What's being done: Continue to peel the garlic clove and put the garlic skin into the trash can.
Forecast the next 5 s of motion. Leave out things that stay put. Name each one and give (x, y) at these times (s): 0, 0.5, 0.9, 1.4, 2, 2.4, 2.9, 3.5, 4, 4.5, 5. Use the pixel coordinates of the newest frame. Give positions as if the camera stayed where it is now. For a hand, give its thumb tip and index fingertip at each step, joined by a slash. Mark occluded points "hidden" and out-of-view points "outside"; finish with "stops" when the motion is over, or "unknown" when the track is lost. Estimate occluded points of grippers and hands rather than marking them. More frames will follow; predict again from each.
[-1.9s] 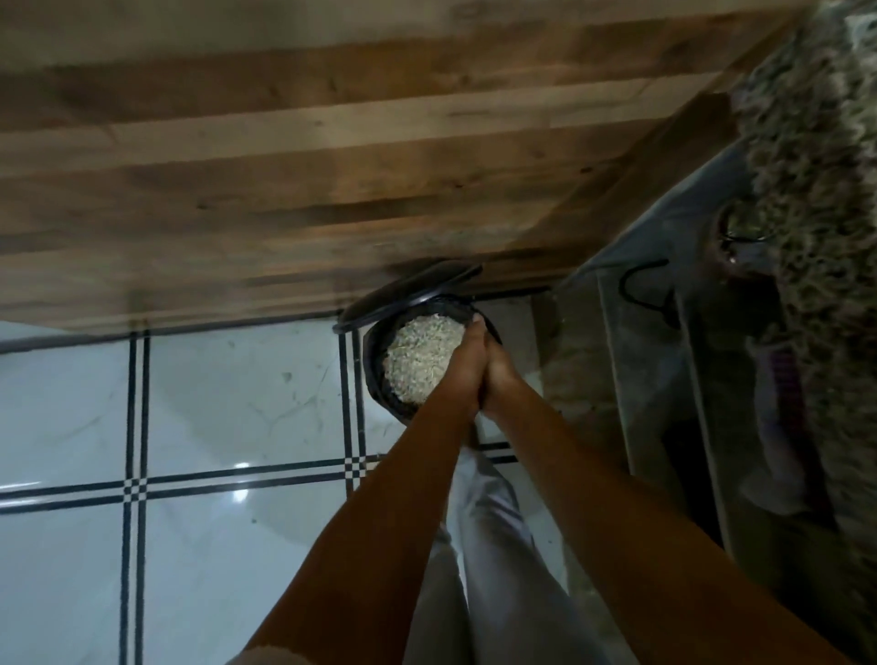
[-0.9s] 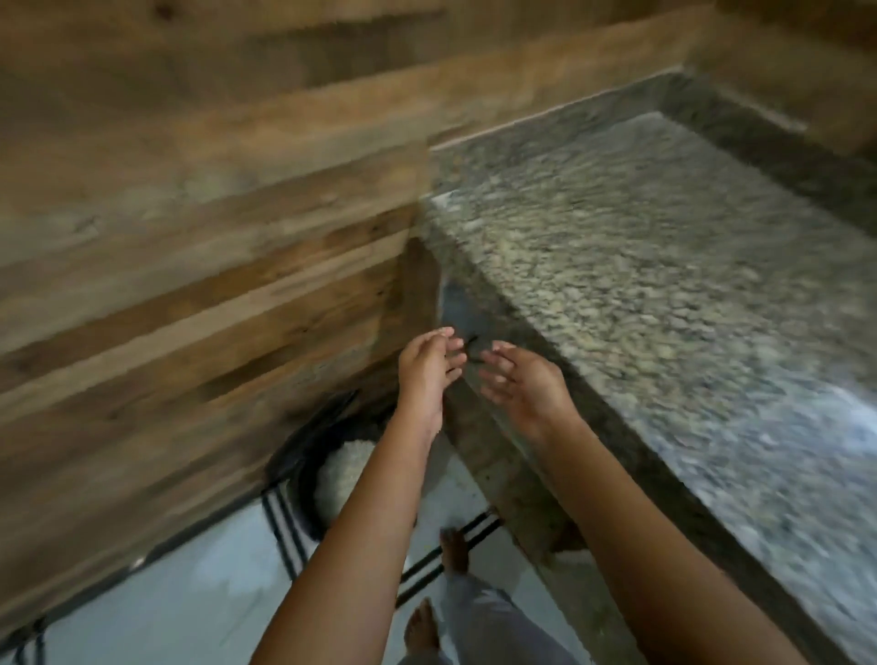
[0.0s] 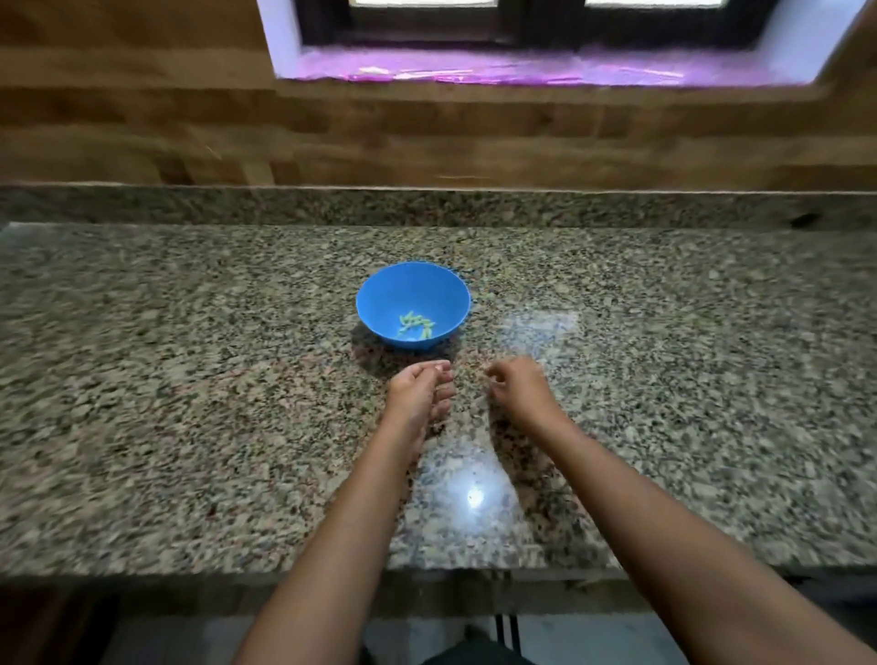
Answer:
partial garlic bulb: hidden hidden (402, 385) (429, 369) (427, 373) (432, 372) (418, 382) (390, 384) stops
peeled garlic clove: (488, 367) (432, 299) hidden hidden hidden hidden hidden hidden hidden hidden hidden
small garlic clove: hidden hidden hidden hidden hidden hidden hidden hidden (457, 410) (453, 398) (449, 391)
left hand: (438, 371)/(452, 367) (398, 356)/(404, 352) (402, 390)/(407, 372) (428, 370)/(427, 358) (432, 375)/(433, 360) (436, 372)/(437, 362) (416, 374)/(415, 366) (438, 432)/(435, 409) (450, 402)/(452, 406) (454, 388)/(448, 405) (436, 384)/(445, 392)
right hand: (491, 383)/(486, 377) (434, 296)/(436, 293) (432, 355)/(437, 357) (431, 372)/(429, 370) (431, 375)/(427, 372) (431, 374)/(436, 375) (444, 369)/(436, 372) (456, 401)/(454, 396) (460, 410)/(451, 409) (452, 398)/(457, 414) (447, 393)/(444, 399)

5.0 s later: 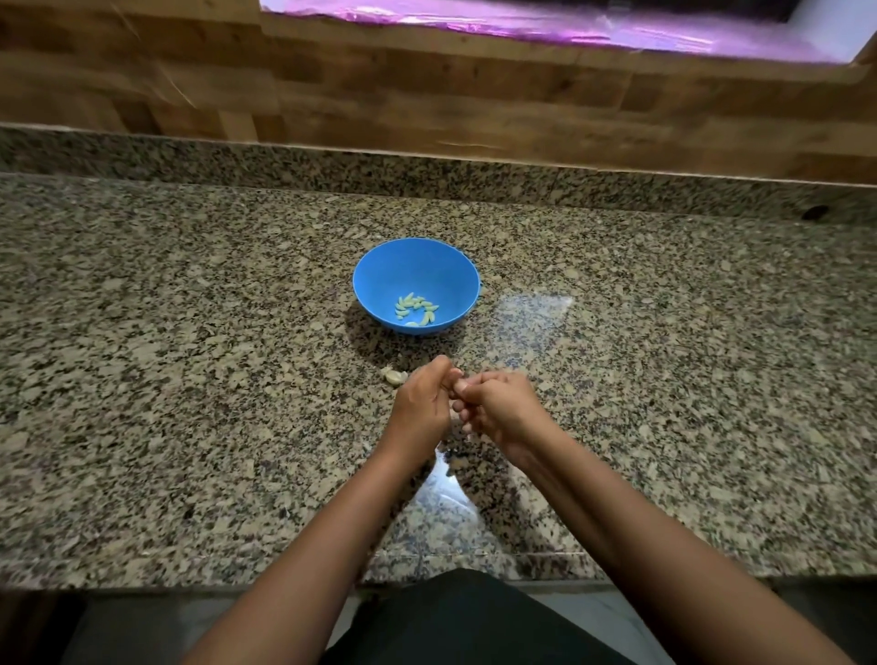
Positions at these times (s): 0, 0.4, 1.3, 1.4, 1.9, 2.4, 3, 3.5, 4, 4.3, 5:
small garlic clove: (459, 385) (460, 390) (442, 391) (447, 392) (449, 393) (451, 394) (454, 382) (455, 374) stops
left hand: (443, 377)/(454, 386) (456, 385)/(454, 387) (438, 395)/(438, 388) (441, 396)/(444, 388) (447, 396)/(448, 390) (453, 394)/(446, 390) (446, 382)/(449, 380) (452, 375)/(451, 369) stops
right hand: (456, 387)/(454, 395) (467, 389)/(455, 401) (478, 400)/(464, 389) (467, 395)/(453, 388) (454, 393)/(446, 402) (454, 397)/(445, 400) (455, 387)/(443, 389) (455, 381)/(462, 372) (451, 380)/(453, 381) (452, 380)/(456, 377) (462, 381)/(461, 372)

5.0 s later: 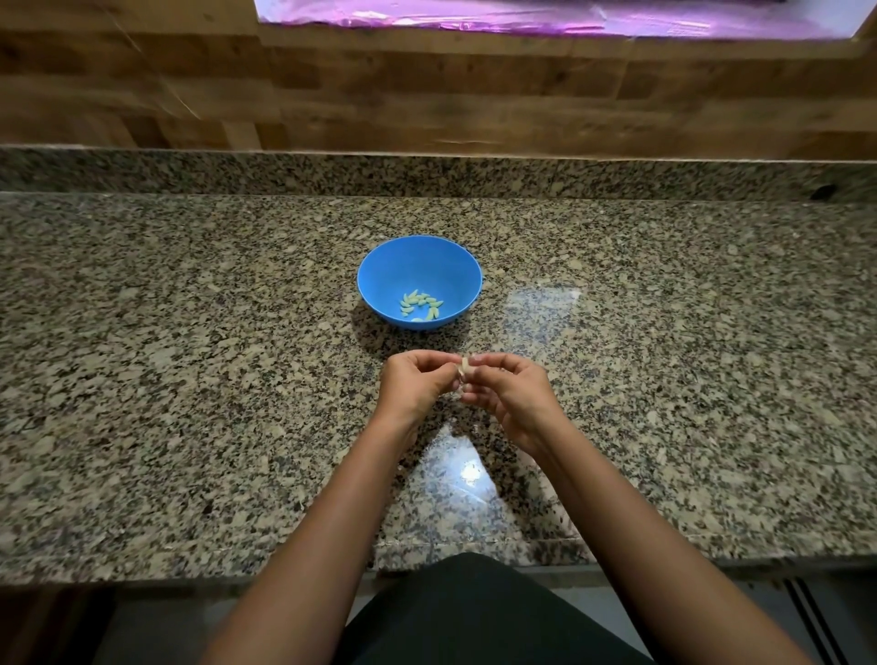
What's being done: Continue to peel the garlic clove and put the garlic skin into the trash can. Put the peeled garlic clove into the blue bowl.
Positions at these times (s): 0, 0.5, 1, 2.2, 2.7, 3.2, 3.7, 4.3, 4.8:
small garlic clove: (465, 366) (470, 362) (487, 356) (488, 353) (488, 353) (488, 353) (488, 353) hidden hidden
papery garlic skin scraps: hidden (457, 373) (442, 382) hidden hidden hidden (106, 593) outside hidden
left hand: (459, 368)/(461, 363) (459, 363)/(461, 363) (437, 381)/(434, 376) (448, 380)/(448, 382) (403, 400)/(412, 383) (414, 448)/(425, 431) (107, 585)/(97, 571) outside unknown
right hand: (467, 373)/(466, 365) (472, 370)/(478, 359) (481, 358)/(492, 346) (488, 392)/(501, 348) (427, 401)/(426, 364) (466, 480)/(459, 466) (162, 582)/(133, 585) outside unknown

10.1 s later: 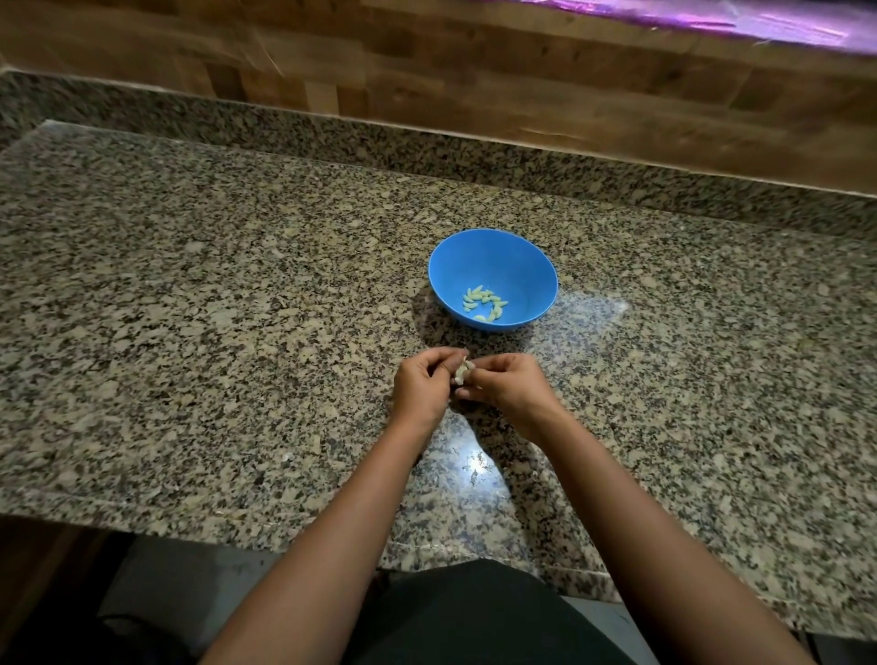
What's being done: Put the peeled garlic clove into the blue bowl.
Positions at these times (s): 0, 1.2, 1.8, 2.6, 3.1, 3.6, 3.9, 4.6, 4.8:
small garlic clove: hidden hidden hidden hidden (508, 399) (515, 395) (518, 389) (511, 389) (482, 380)
left hand: (460, 355)/(466, 351) (453, 357)/(451, 348) (426, 376)/(433, 367) (473, 416)/(471, 394) (509, 388)/(499, 407) (522, 370)/(525, 398) (518, 369)/(519, 396) (513, 366)/(513, 394) (482, 358)/(482, 385)
right hand: (461, 375)/(457, 376) (490, 372)/(479, 378) (444, 422)/(440, 412) (499, 393)/(496, 396) (509, 406)/(497, 404) (519, 396)/(517, 410) (517, 392)/(512, 405) (516, 392)/(511, 404) (528, 404)/(523, 410)

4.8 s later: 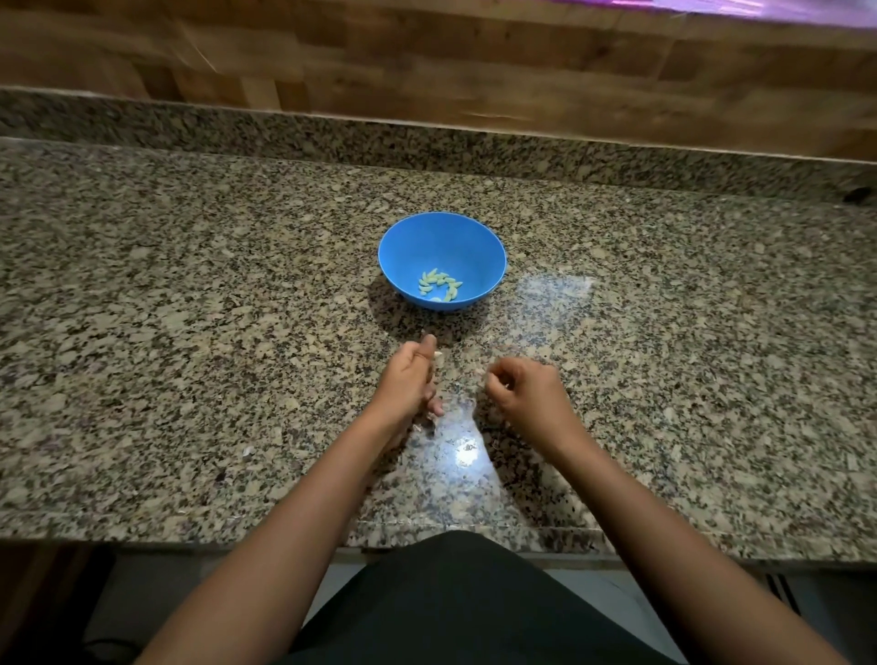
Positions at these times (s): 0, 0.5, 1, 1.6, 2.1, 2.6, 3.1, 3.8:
small garlic clove: (437, 357) (466, 371) (470, 369) (484, 379) (489, 371) (487, 368) (514, 357) hidden
left hand: (435, 336)/(437, 362) (465, 363)/(463, 384) (461, 359)/(461, 378) (479, 378)/(484, 371) (485, 374)/(484, 359) (481, 369)/(485, 366) (465, 384)/(463, 384) (411, 392)/(410, 381)
right hand: (483, 376)/(479, 383) (469, 377)/(463, 383) (478, 378)/(473, 386) (486, 378)/(478, 388) (489, 374)/(478, 385) (493, 374)/(481, 389) (513, 355)/(514, 351) (413, 412)/(457, 349)

